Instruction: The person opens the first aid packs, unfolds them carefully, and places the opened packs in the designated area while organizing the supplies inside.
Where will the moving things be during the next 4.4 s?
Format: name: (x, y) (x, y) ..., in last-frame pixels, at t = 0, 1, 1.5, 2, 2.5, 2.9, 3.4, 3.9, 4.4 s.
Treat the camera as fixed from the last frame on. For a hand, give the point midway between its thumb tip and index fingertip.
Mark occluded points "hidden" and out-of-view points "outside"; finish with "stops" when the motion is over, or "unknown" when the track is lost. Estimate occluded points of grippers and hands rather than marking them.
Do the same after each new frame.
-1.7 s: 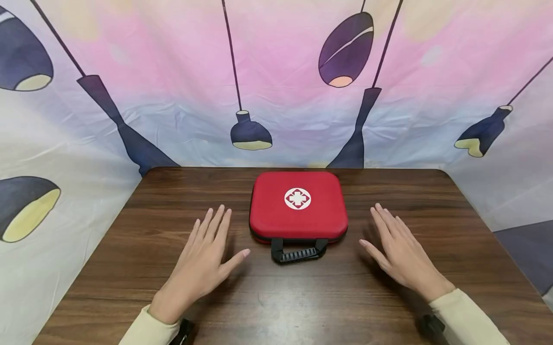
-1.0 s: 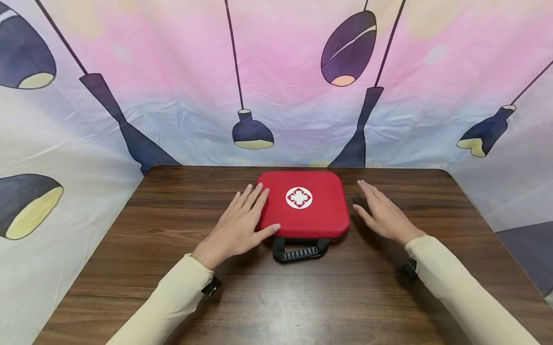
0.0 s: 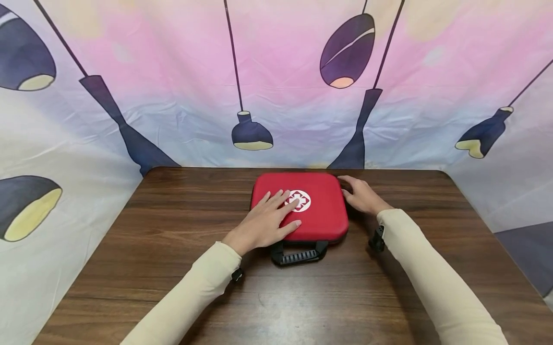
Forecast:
left hand: (292, 213) (284, 221) stops
right hand: (334, 183) (325, 189) (328, 191) (329, 191) (333, 197) (335, 204) (338, 215) (342, 234) (339, 248)

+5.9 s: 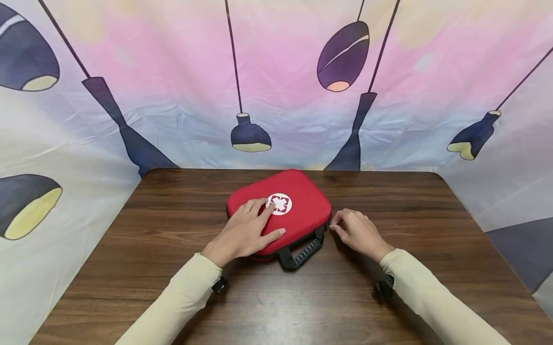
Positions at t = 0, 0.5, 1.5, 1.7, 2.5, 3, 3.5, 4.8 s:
right hand: (327, 228) (321, 212) (310, 195) (310, 193) (314, 199) (315, 209) (316, 222) (318, 246)

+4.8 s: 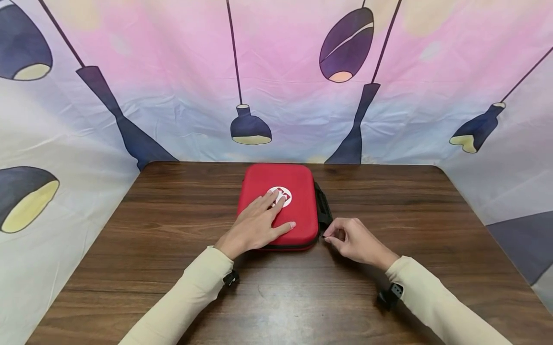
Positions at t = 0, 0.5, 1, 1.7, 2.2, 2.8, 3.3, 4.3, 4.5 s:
red first aid case: (278, 205) (278, 205) (278, 205) (274, 206) (269, 208) (268, 211) (272, 213) stops
right hand: (319, 241) (307, 252) (303, 253) (318, 237) (324, 218) (319, 200) (316, 194) (325, 215) (327, 221)

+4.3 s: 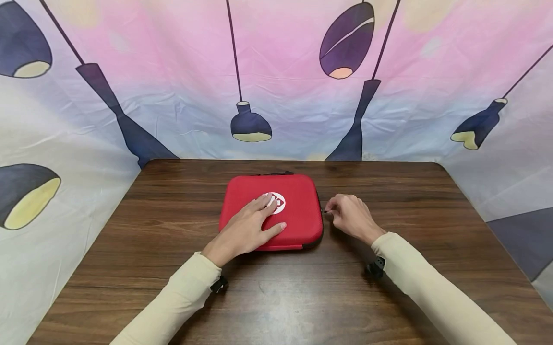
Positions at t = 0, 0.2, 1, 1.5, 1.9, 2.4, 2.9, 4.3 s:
right hand: (326, 213) (327, 219) (325, 240) (315, 251) (314, 251) (323, 234) (323, 211) (314, 184)

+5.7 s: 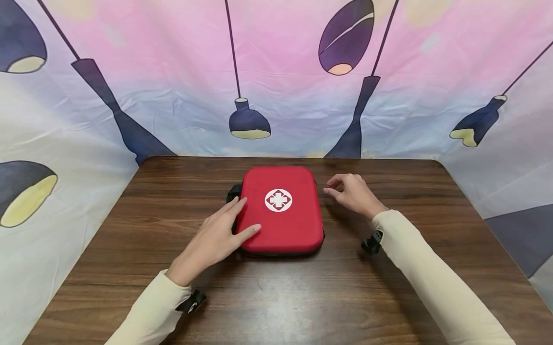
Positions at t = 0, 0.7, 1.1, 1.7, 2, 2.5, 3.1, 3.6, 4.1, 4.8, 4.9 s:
red first aid case: (280, 209) (279, 209) (279, 209) (280, 206) (283, 205) (284, 204) (284, 203) (286, 202) (291, 204) stops
left hand: (246, 214) (236, 239) (237, 236) (238, 228) (242, 221) (246, 215) (259, 206) (276, 203) (270, 207) (216, 225) (214, 225)
right hand: (319, 190) (303, 207) (302, 208) (305, 207) (306, 207) (308, 208) (275, 199) (275, 199) (287, 190) (327, 176) (334, 175)

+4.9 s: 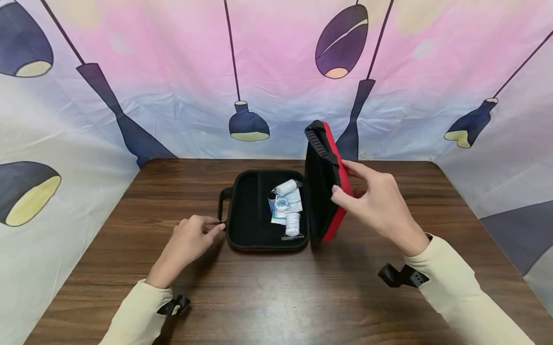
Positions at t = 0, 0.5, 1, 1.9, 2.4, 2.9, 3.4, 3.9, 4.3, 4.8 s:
wrapped white bandage roll: (286, 187) (286, 187) (286, 187) (286, 187) (286, 187) (286, 187) (286, 187) (269, 183) (270, 182) (279, 173)
right hand: (330, 174) (353, 185) (365, 198) (371, 226) (360, 209) (307, 183) (272, 182) (264, 188) (265, 188) (271, 179)

